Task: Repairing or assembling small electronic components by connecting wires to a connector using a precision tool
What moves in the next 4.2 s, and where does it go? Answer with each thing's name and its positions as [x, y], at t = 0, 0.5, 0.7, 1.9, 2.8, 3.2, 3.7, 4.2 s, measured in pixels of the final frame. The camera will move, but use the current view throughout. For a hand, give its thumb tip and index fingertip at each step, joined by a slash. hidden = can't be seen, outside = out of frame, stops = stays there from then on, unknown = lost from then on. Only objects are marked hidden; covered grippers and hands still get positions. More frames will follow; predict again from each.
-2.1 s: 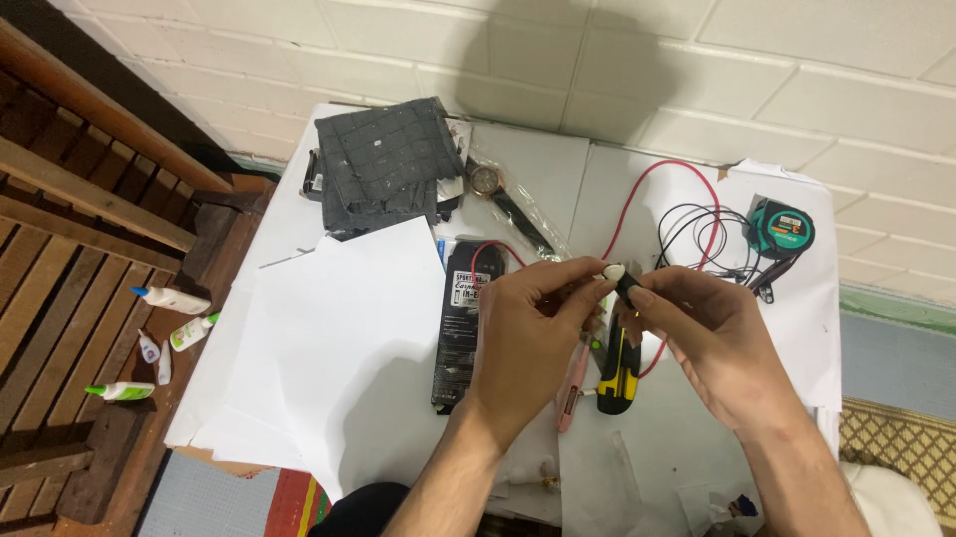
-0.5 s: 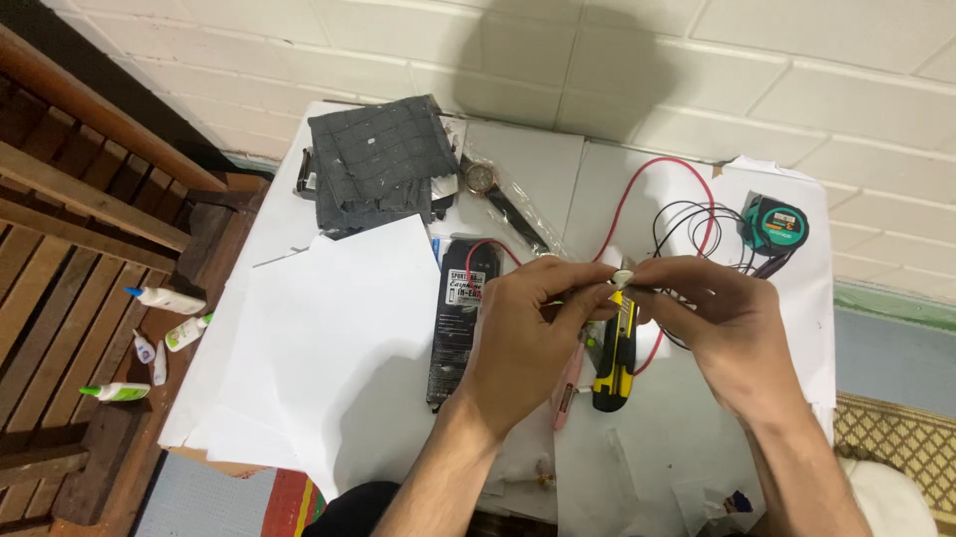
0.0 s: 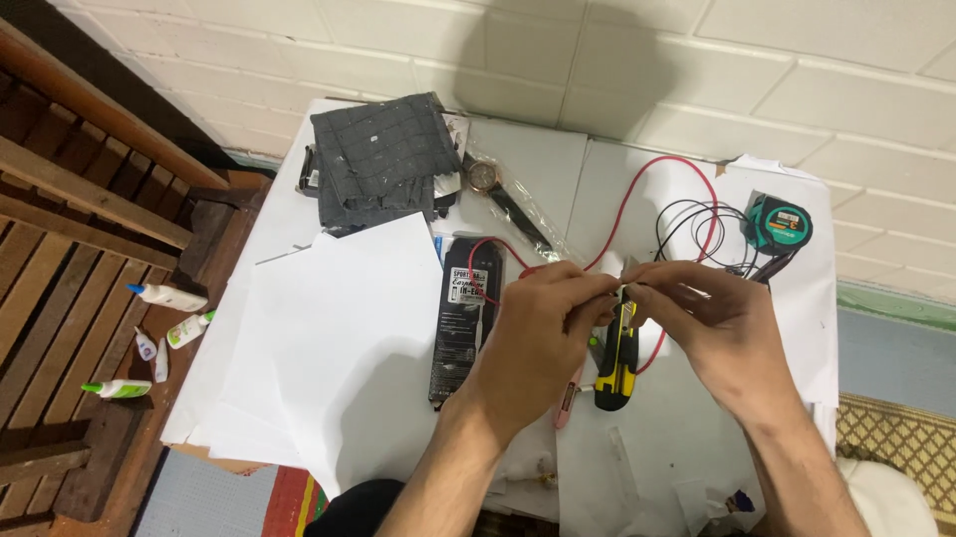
red earphone cable with black end piece: [623, 288] [620, 291] [621, 295] [626, 315] [636, 324] [651, 305] [633, 271] [628, 277]
left hand: [605, 297]/[626, 282] [613, 308]/[636, 303] [610, 308]/[632, 306] [627, 328]/[627, 342] [602, 339]/[630, 332] [638, 313]/[647, 310] [617, 280]/[627, 287] [625, 285]/[619, 308]
right hand: [632, 293]/[629, 289] [628, 295]/[629, 288] [628, 297]/[627, 291] [630, 310]/[626, 308] [642, 316]/[644, 310] [653, 282]/[652, 273] [656, 284]/[636, 261] [635, 283]/[620, 285]

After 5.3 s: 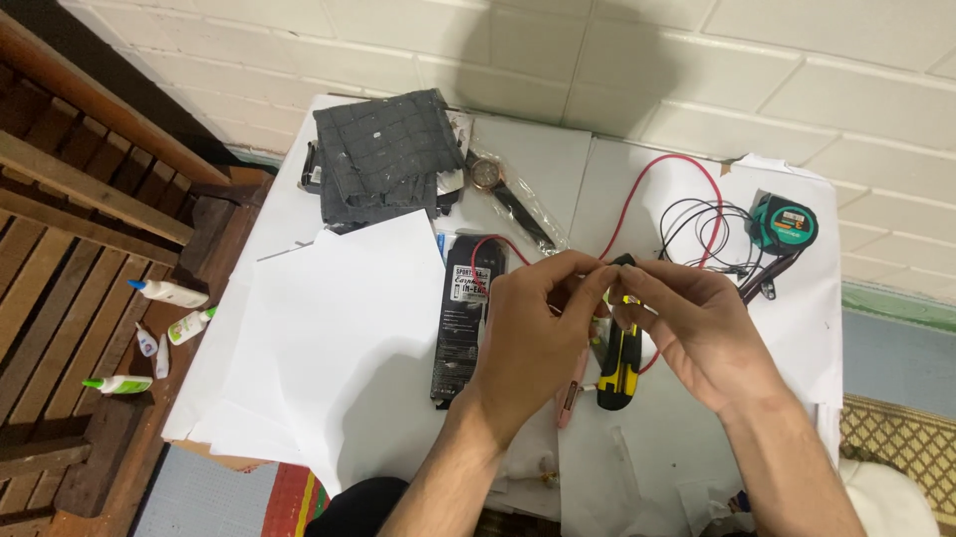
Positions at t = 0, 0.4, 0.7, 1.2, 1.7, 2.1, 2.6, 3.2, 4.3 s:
red earphone cable with black end piece: [621, 265] [615, 258] [603, 266] [598, 269] [602, 267] [628, 250] [633, 245] [604, 255] [554, 224]
left hand: [607, 268]/[615, 286] [600, 261]/[613, 285] [598, 264]/[598, 271] [587, 266]/[589, 264] [597, 276]/[600, 271] [589, 283]/[598, 279] [524, 260]/[533, 264] [578, 279]/[586, 283] [559, 247]/[545, 250]
right hand: [626, 275]/[605, 264] [623, 268]/[607, 260] [607, 272]/[603, 278] [606, 283]/[604, 280] [599, 278]/[590, 279] [646, 245]/[633, 255] [660, 245]/[654, 258] [621, 262]/[607, 260] [568, 382]/[585, 400]

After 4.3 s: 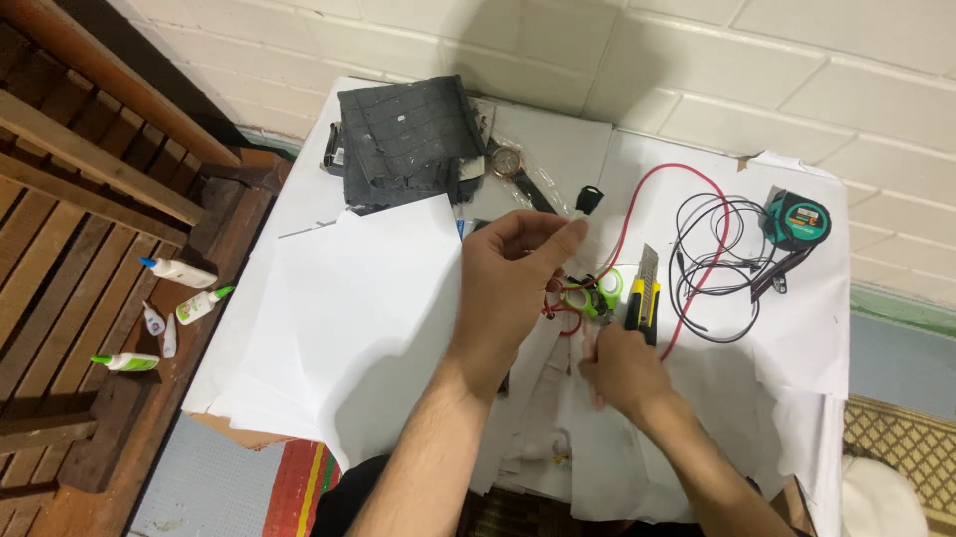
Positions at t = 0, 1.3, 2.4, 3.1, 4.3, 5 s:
red earphone cable with black end piece: [584, 207] [584, 217] [577, 217] [577, 221] [574, 227] [573, 234]
pink craft knife: [593, 362] [631, 268] [623, 272] stops
left hand: [589, 229]/[573, 233] [576, 238]/[584, 234] [571, 239]/[580, 234] [561, 231]/[561, 221] [557, 241]/[561, 230] [559, 242]/[567, 225]
right hand: [579, 369]/[596, 387] [616, 272]/[622, 251] [609, 279]/[617, 255] [609, 279]/[619, 253] [609, 279]/[616, 252] [599, 281]/[605, 256]

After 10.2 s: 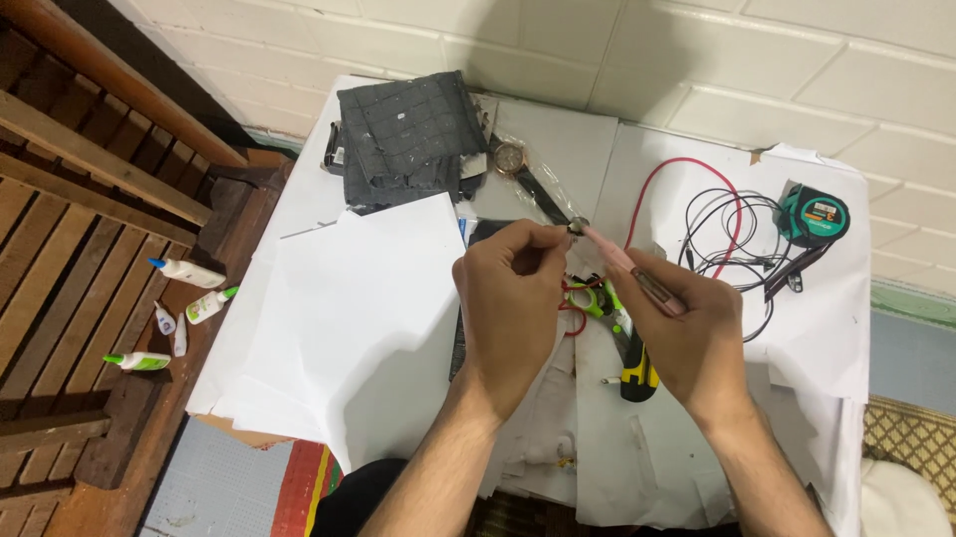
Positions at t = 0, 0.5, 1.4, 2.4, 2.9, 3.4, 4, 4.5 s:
pink craft knife: [632, 270] [627, 270] [626, 273] [628, 271] [632, 270] [625, 277] [619, 279] [614, 282]
left hand: [561, 244]/[569, 235] [561, 239]/[566, 234] [567, 243]/[571, 239] [563, 241]/[574, 235] [566, 241]/[574, 235] [562, 239]/[567, 233] [558, 230]/[561, 228] [553, 223]/[557, 232]
right hand: [615, 273]/[625, 251] [606, 273]/[616, 254] [600, 273]/[611, 256] [608, 275]/[618, 260] [603, 282]/[611, 260] [602, 277]/[613, 257] [599, 282]/[611, 261] [595, 282]/[609, 266]

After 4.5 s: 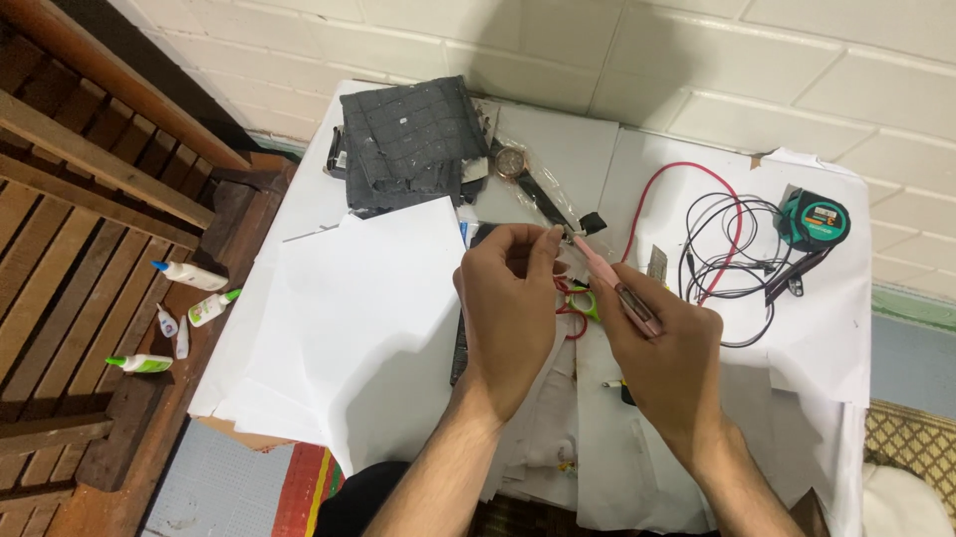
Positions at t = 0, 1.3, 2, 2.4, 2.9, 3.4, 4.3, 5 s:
red earphone cable with black end piece: [581, 228] [584, 231] [587, 222] [588, 219] [590, 215] [584, 209] [618, 236] [611, 249]
pink craft knife: [615, 285] [624, 284] [617, 287] [632, 274] [636, 274] [660, 263] [668, 233] [661, 242]
left hand: [554, 227]/[558, 235] [564, 229]/[567, 248] [557, 225]/[554, 251] [558, 226]/[561, 250] [562, 225]/[567, 252] [556, 224]/[564, 243] [631, 265]/[627, 264] [625, 267]/[625, 224]
right hand: [596, 285]/[610, 270] [615, 283]/[621, 298] [596, 284]/[590, 245] [613, 269]/[609, 231] [619, 268]/[615, 233] [645, 256]/[641, 257] [641, 249]/[634, 260] [627, 251]/[622, 266]

